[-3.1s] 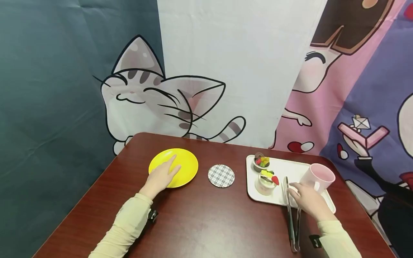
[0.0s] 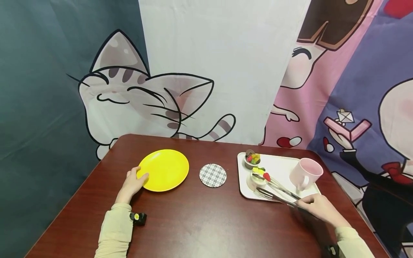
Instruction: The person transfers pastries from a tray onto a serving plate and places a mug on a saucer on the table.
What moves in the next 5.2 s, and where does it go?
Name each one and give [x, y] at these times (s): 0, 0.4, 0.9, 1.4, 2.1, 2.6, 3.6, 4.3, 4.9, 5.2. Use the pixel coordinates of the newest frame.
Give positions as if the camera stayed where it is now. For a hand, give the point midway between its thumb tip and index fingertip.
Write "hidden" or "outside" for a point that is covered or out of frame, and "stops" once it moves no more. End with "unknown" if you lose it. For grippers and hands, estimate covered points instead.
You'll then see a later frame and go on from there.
metal tongs: [290, 198] [283, 193] [276, 190] [274, 187] [271, 184] [273, 188] [271, 183] [273, 186] [274, 184] [274, 180]
white cream cupcake with strawberry: [259, 178] [259, 178] [253, 178] [250, 177] [249, 175] [250, 178] [251, 175] [251, 175] [251, 173] [250, 172]
right hand: [298, 206] [291, 200] [282, 195] [279, 193] [277, 192] [279, 198] [277, 193] [280, 198] [283, 195] [283, 191]

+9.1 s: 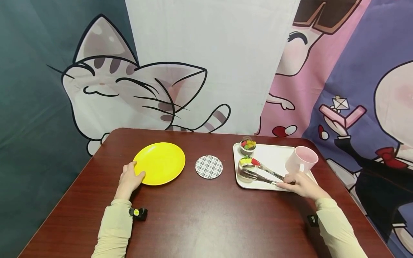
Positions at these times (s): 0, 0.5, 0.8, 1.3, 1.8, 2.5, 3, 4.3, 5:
metal tongs: [273, 178] [273, 179] [272, 180] [273, 181] [274, 181] [268, 172] [268, 174] [276, 184] [282, 193]
right hand: [285, 190] [284, 192] [281, 192] [282, 194] [284, 193] [278, 181] [276, 185] [288, 198] [293, 208]

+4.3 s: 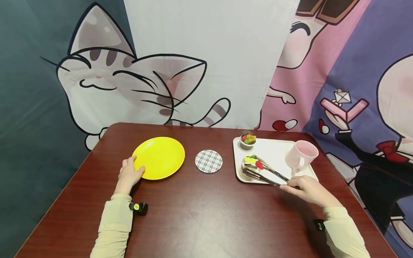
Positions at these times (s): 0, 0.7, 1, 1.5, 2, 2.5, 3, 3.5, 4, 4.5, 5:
metal tongs: [276, 179] [283, 188] [285, 183] [277, 172] [269, 167] [268, 167] [270, 167] [267, 166] [263, 169] stops
white cream cupcake with strawberry: [252, 167] [248, 167] [248, 165] [248, 165] [247, 160] stops
right hand: [288, 193] [293, 202] [296, 198] [290, 186] [277, 181] [278, 176] [275, 175] [272, 174] [265, 172] [266, 175] [267, 175]

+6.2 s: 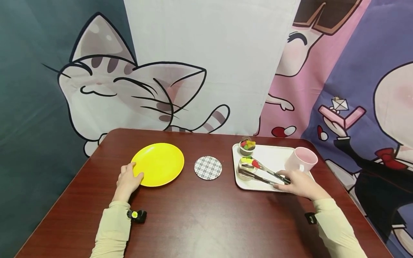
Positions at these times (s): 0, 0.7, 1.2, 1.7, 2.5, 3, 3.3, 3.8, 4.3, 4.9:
metal tongs: [271, 178] [270, 179] [271, 181] [273, 182] [280, 173] [271, 165] [266, 170] [269, 174] [261, 174] [261, 177]
white cream cupcake with strawberry: [248, 168] [247, 168] [247, 168] [249, 167] [247, 166] [247, 166] [246, 165] [245, 165] [244, 163] [243, 162]
right hand: [275, 183] [274, 182] [274, 185] [279, 186] [286, 179] [276, 169] [268, 174] [272, 177] [262, 180] [263, 183]

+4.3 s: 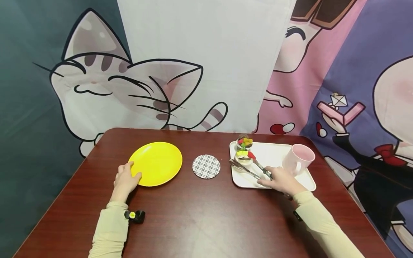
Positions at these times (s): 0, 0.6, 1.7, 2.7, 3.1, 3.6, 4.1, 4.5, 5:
metal tongs: [259, 173] [260, 175] [257, 171] [202, 163] [172, 165] [180, 170] [249, 160] [266, 163] [267, 171]
white cream cupcake with strawberry: [243, 161] [241, 160] [236, 153] [179, 152] [151, 157] stops
right hand: [261, 178] [262, 181] [256, 175] [201, 167] [172, 169] [182, 175] [245, 163] [265, 167] [268, 175]

